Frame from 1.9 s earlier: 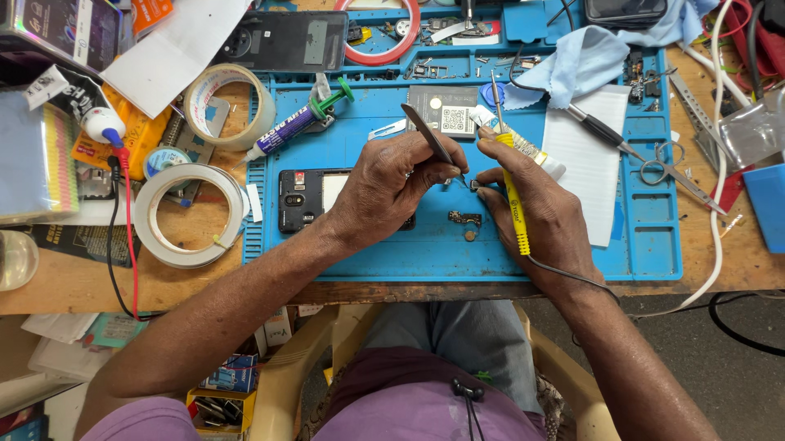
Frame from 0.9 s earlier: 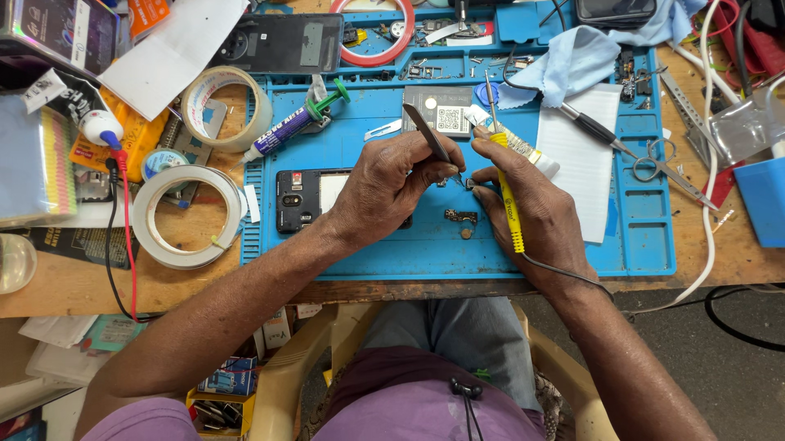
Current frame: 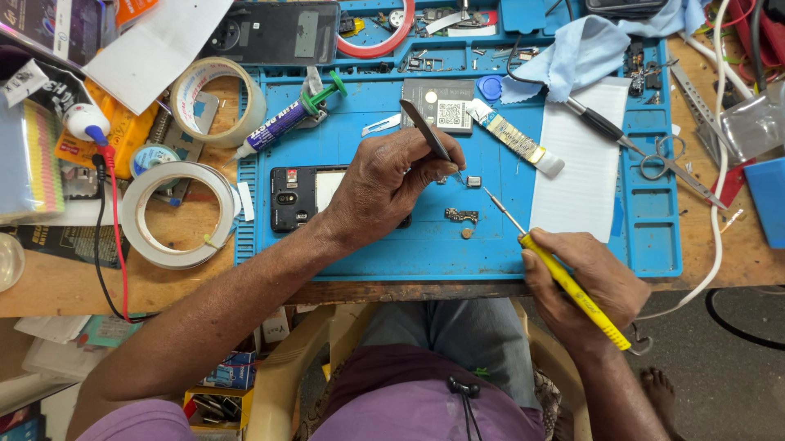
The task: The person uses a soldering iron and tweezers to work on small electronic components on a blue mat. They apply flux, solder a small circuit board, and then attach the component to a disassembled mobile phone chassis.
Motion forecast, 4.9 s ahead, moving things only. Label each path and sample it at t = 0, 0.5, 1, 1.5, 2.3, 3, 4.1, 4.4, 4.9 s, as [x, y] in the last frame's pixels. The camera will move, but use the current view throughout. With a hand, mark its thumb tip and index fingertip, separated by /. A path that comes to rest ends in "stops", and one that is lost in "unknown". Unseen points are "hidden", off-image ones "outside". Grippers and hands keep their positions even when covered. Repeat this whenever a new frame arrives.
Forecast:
yellow soldering iron: [562, 277] [547, 273] [543, 271] [541, 269] [541, 270] [549, 266] [537, 232] [554, 232] [552, 226]
metal tweezers: [430, 138] [433, 137] [433, 136] [433, 138] [432, 139] [429, 135] [447, 174] [451, 185] [446, 196]
small circuit board with wired silver component: [443, 180] [442, 180] [442, 181] [443, 181] [442, 182] [439, 179] [451, 188] [457, 187] [461, 179]
left hand: [453, 169]/[459, 162] [456, 170]/[462, 163] [458, 169]/[462, 162] [457, 171]/[463, 163] [456, 171]/[463, 163] [455, 168]/[461, 162] [459, 194]/[471, 154] [464, 213]/[467, 180] [455, 205]/[461, 160]
right hand: [527, 249]/[540, 230] [512, 248]/[523, 228] [508, 247]/[518, 225] [506, 247]/[516, 225] [508, 246]/[518, 224] [516, 242]/[526, 221] [489, 213]/[504, 180] [496, 214]/[523, 177] [494, 208]/[520, 167]

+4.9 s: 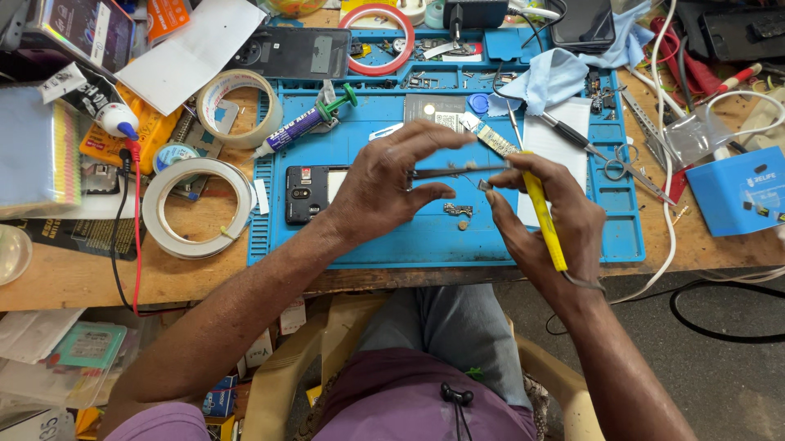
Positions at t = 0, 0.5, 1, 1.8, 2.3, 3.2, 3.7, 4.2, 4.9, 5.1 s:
yellow soldering iron: [540, 208] [696, 410] outside hidden hidden hidden hidden hidden hidden outside
metal tweezers: [456, 172] [343, 77] [362, 71] [426, 95] [439, 75] [410, 85] stops
opened black phone chassis: [343, 195] [343, 195] [343, 195] [343, 195] [343, 195] [360, 193] stops
left hand: [457, 191]/[464, 151] [356, 96]/[369, 110] [417, 71]/[424, 65] [415, 108]/[417, 89] [436, 83]/[437, 65] [366, 226]/[369, 151] [410, 139]/[406, 112] [423, 194]/[424, 184] [460, 236]/[469, 221] unknown
right hand: [489, 197]/[512, 158] [667, 349]/[699, 310] outside unknown

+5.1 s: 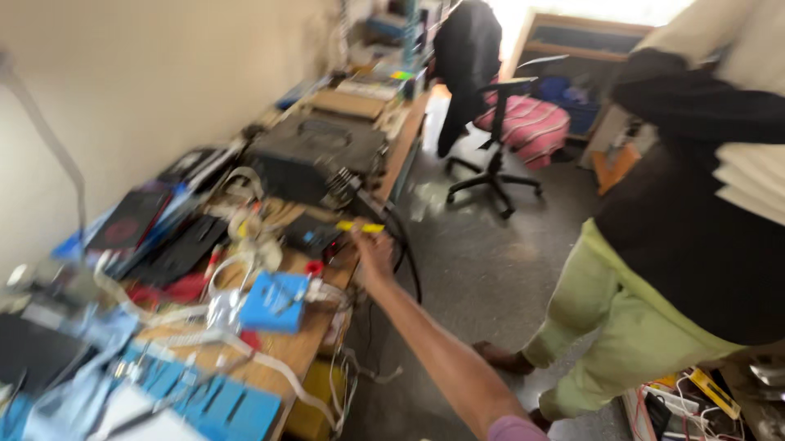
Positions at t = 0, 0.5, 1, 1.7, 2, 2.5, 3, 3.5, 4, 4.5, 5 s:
yellow soldering iron: [361, 228] [447, 330] outside outside outside outside outside outside outside outside outside
right hand: [348, 217]/[348, 214] [442, 331]/[441, 329] outside outside outside outside outside outside outside outside outside

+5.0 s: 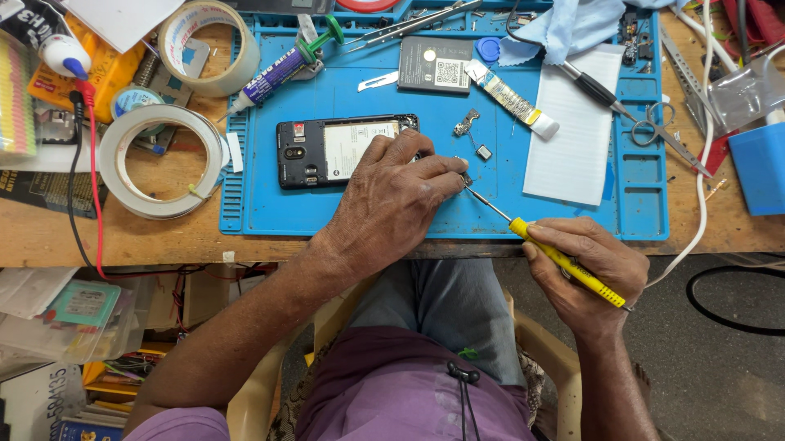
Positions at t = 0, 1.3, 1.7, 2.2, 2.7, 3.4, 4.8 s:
yellow soldering iron: [556, 255] [550, 261] [554, 258] [589, 248] [502, 151] [515, 181] [538, 144]
small circuit board with wired silver component: [466, 123] [466, 123] [466, 123] [466, 123] [464, 124] [475, 170] [472, 167]
small circuit board with round motor: [464, 179] [447, 177] [446, 176] [445, 178] [435, 173] stops
left hand: [443, 192]/[458, 183] [440, 196]/[449, 191] [443, 197]/[450, 192] [440, 191]/[450, 185] [420, 170]/[426, 152] [416, 171]/[413, 148] [422, 180]/[423, 166]
right hand: [529, 242]/[537, 227] [521, 245]/[530, 230] [524, 244]/[536, 227] [559, 231]/[570, 200] [474, 165]/[482, 98] [487, 200]/[486, 142] [508, 161]/[501, 101]

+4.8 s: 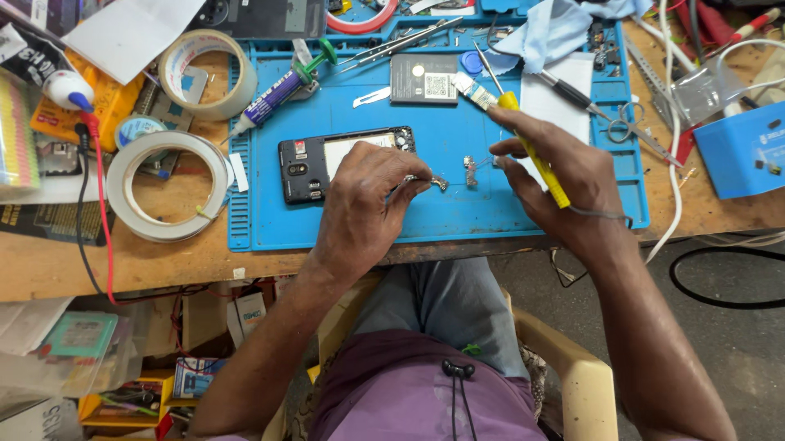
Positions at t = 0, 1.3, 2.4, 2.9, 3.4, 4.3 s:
yellow soldering iron: [531, 147] [532, 158] [524, 149] [538, 149] [520, 146] [541, 162]
small circuit board with wired silver component: [470, 172] [474, 173] [484, 143] [483, 163] [480, 167] [476, 175]
left hand: [426, 186]/[427, 174] [430, 182]/[434, 171] [432, 178]/[432, 166] [411, 161]/[408, 152] [389, 173]/[385, 163] [452, 192]/[460, 184]
right hand: [504, 164]/[495, 111] [506, 177]/[510, 120] [499, 154]/[492, 111] [503, 169]/[511, 111] [485, 166]/[484, 112] [510, 184]/[516, 123]

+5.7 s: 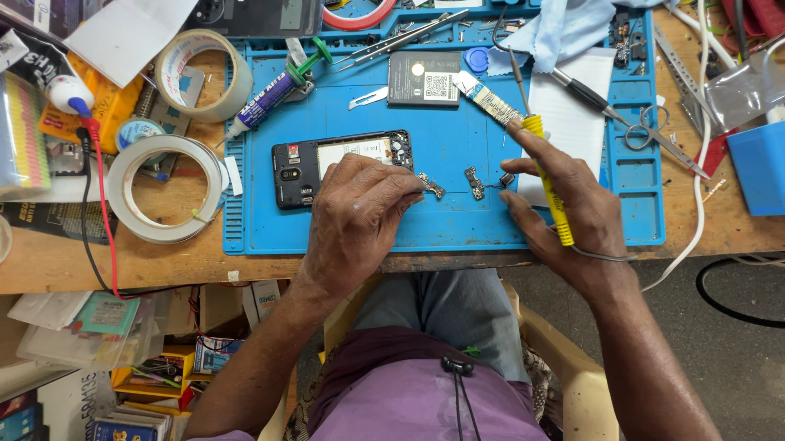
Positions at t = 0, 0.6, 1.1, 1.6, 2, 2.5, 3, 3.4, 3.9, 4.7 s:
yellow soldering iron: [547, 178] [508, 178] [508, 185] [520, 158] [518, 186] [607, 221] [510, 186] [583, 209] [501, 183] [516, 168]
left hand: [421, 200]/[421, 186] [421, 199]/[418, 185] [420, 199]/[417, 184] [412, 195]/[411, 181] [430, 206]/[432, 193] [445, 200]/[458, 195] [428, 182]/[439, 171] [443, 204]/[456, 195] [430, 179]/[439, 164] [432, 192]/[456, 163]
right hand: [503, 201]/[519, 136] [474, 208]/[481, 139] [486, 198]/[479, 147] [496, 187]/[477, 140] [482, 216]/[501, 144] [581, 212]/[590, 165] [483, 202]/[475, 167] [552, 201]/[560, 163] [472, 204]/[472, 158] [478, 195]/[479, 138]

